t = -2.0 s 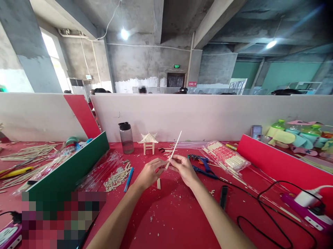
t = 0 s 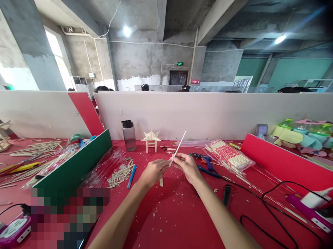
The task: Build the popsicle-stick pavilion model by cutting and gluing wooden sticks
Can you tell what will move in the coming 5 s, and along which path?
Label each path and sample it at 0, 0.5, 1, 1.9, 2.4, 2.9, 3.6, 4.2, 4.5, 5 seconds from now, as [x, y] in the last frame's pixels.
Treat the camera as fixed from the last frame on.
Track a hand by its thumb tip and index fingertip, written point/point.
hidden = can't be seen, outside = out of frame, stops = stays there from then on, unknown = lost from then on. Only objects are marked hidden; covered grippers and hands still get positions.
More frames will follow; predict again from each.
long wooden stick: [178, 147] [178, 147] [178, 147] [178, 147] [176, 148] [174, 149] [174, 149] [173, 149] [169, 149] [165, 147]
short wooden stick piece: [171, 163] [171, 162] [170, 163] [170, 163] [170, 162] [169, 164] [170, 164] [169, 162] [165, 163] [162, 161]
blue-handled cutters: hidden hidden [197, 186] [197, 186] [197, 186] [197, 186] [197, 186] [197, 186] [197, 186] [195, 174]
green-handled pliers: [196, 156] [196, 156] [196, 156] [196, 156] [196, 156] [196, 156] [196, 156] [196, 156] [181, 161] [183, 161]
left hand: [168, 166]/[173, 162] [168, 167]/[173, 161] [168, 167]/[172, 161] [168, 159]/[167, 159] [174, 166]/[168, 165] [174, 168]/[172, 169] [174, 168]/[172, 170] [173, 168]/[170, 170] [170, 166]/[167, 168] [166, 163]/[163, 166]
right hand: [173, 158]/[173, 157] [173, 158]/[174, 156] [173, 158]/[173, 156] [172, 158]/[172, 157] [170, 160]/[170, 160] [169, 162]/[170, 162] [169, 162]/[170, 163] [169, 161]/[169, 160] [183, 159]/[183, 154] [188, 176]/[194, 161]

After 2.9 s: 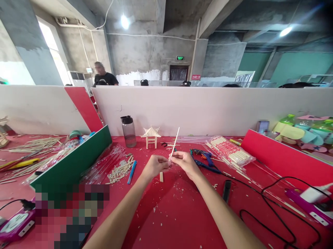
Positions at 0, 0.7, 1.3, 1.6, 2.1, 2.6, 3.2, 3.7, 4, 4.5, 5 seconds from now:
long wooden stick: [174, 145] [174, 145] [174, 144] [170, 144] [167, 142] [167, 141] [164, 141] [167, 145] [168, 145] [167, 149] [168, 150]
short wooden stick piece: [170, 160] [170, 160] [169, 158] [165, 159] [162, 156] [162, 156] [160, 156] [162, 159] [162, 160] stops
blue-handled cutters: [198, 181] [198, 181] [198, 181] [198, 181] [196, 170] [195, 169] [187, 160] [181, 167] [179, 167] [177, 169] [177, 171]
green-handled pliers: [196, 152] [196, 152] [196, 152] [181, 157] stops
left hand: [174, 163]/[172, 165] [175, 163]/[172, 166] [174, 164]/[171, 165] [171, 161]/[167, 164] [167, 159]/[163, 162] [166, 159]/[163, 162] [165, 158]/[161, 161] [166, 161]/[163, 164] [166, 164]/[162, 166] [165, 164]/[160, 168] [164, 166]/[160, 168]
right hand: [170, 158]/[171, 157] [169, 158]/[170, 159] [169, 157]/[169, 156] [183, 155]/[184, 150] [188, 171]/[194, 157] [188, 171]/[195, 157] [182, 160]/[180, 157] [176, 164]/[175, 168] [175, 165]/[177, 171] [174, 164]/[178, 172] [173, 165]/[175, 173]

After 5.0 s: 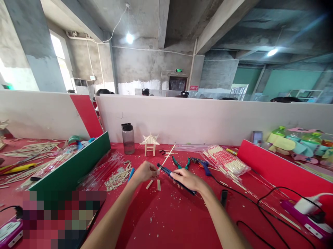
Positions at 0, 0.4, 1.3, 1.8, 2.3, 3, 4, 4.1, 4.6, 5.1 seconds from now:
short wooden stick piece: [159, 169] hidden hidden hidden [153, 168] [160, 165] [168, 168] stops
short wooden stick piece: hidden hidden hidden hidden [154, 168] [161, 165] [168, 168] [168, 170] stops
blue-handled cutters: [175, 178] [174, 177] [163, 179] [160, 178] [174, 163] [184, 174] [188, 168] stops
left hand: [162, 173]/[158, 176] [160, 173]/[156, 177] [149, 173]/[150, 176] [148, 175]/[149, 178] [156, 172]/[152, 175] [164, 169]/[161, 172] [168, 174]/[169, 165] [168, 176]/[170, 162] [166, 177]/[171, 162] [165, 178]/[169, 163]
right hand: [171, 173]/[173, 181] [169, 173]/[173, 182] [162, 173]/[166, 186] [161, 174]/[165, 189] [174, 164]/[178, 171] [176, 168]/[179, 163] [170, 164]/[169, 166] [169, 166]/[168, 167] [167, 167]/[167, 167] [167, 168]/[171, 164]

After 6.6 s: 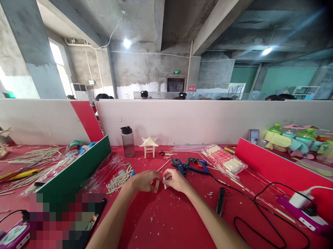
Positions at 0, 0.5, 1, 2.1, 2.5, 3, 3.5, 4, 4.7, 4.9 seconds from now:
long wooden stick: [164, 165] [164, 165] [164, 165] [158, 162] [155, 161] [160, 161] [161, 161] [166, 159] [171, 157] [171, 157]
short wooden stick piece: [164, 183] [164, 184] [163, 186] [162, 186] [162, 186] [164, 175] [164, 172] [166, 171] stops
left hand: [156, 193]/[162, 184] [156, 191]/[162, 185] [154, 175]/[160, 172] [154, 170]/[153, 171] [159, 168]/[155, 167] [163, 173]/[160, 172] [167, 173]/[161, 169] [165, 171]/[165, 169] [166, 173]/[170, 165] [166, 172]/[170, 165]
right hand: [163, 182]/[164, 179] [163, 184]/[163, 181] [162, 185]/[162, 183] [161, 194]/[161, 184] [162, 193]/[163, 184] [164, 177]/[164, 171] [162, 173]/[164, 170] [165, 169]/[166, 169] [169, 166]/[168, 166] [169, 166]/[168, 165]

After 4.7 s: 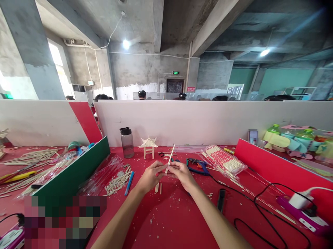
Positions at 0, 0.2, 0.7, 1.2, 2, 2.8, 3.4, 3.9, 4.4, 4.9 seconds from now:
left hand: [165, 174]/[170, 166] [166, 174]/[170, 167] [166, 175]/[170, 168] [164, 168]/[165, 166] [169, 174]/[168, 176] [170, 174]/[165, 170] [169, 174]/[168, 175] [168, 174]/[166, 175] stops

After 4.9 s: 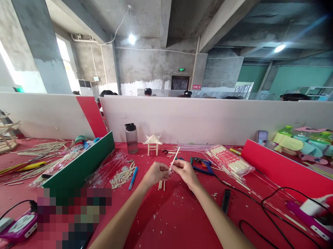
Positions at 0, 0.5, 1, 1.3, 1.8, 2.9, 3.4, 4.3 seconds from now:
long wooden stick: [175, 158] [179, 158] [183, 156] [182, 156] [182, 157] [178, 157] stops
short wooden stick piece: [170, 169] [172, 168] [175, 165] [174, 166] [176, 167] [173, 167] stops
left hand: [174, 173]/[171, 174] [174, 172]/[172, 173] [171, 168]/[171, 170] [169, 170]/[170, 171] [170, 168]/[170, 169] [171, 171]/[175, 168] [171, 170]/[174, 168] [171, 172]/[175, 174]
right hand: [170, 166]/[172, 165] [175, 163]/[175, 161] [178, 160]/[180, 159] [178, 161]/[179, 159] [179, 162]/[180, 160] [176, 161]/[177, 158] [175, 163]/[176, 159] [174, 163]/[175, 161]

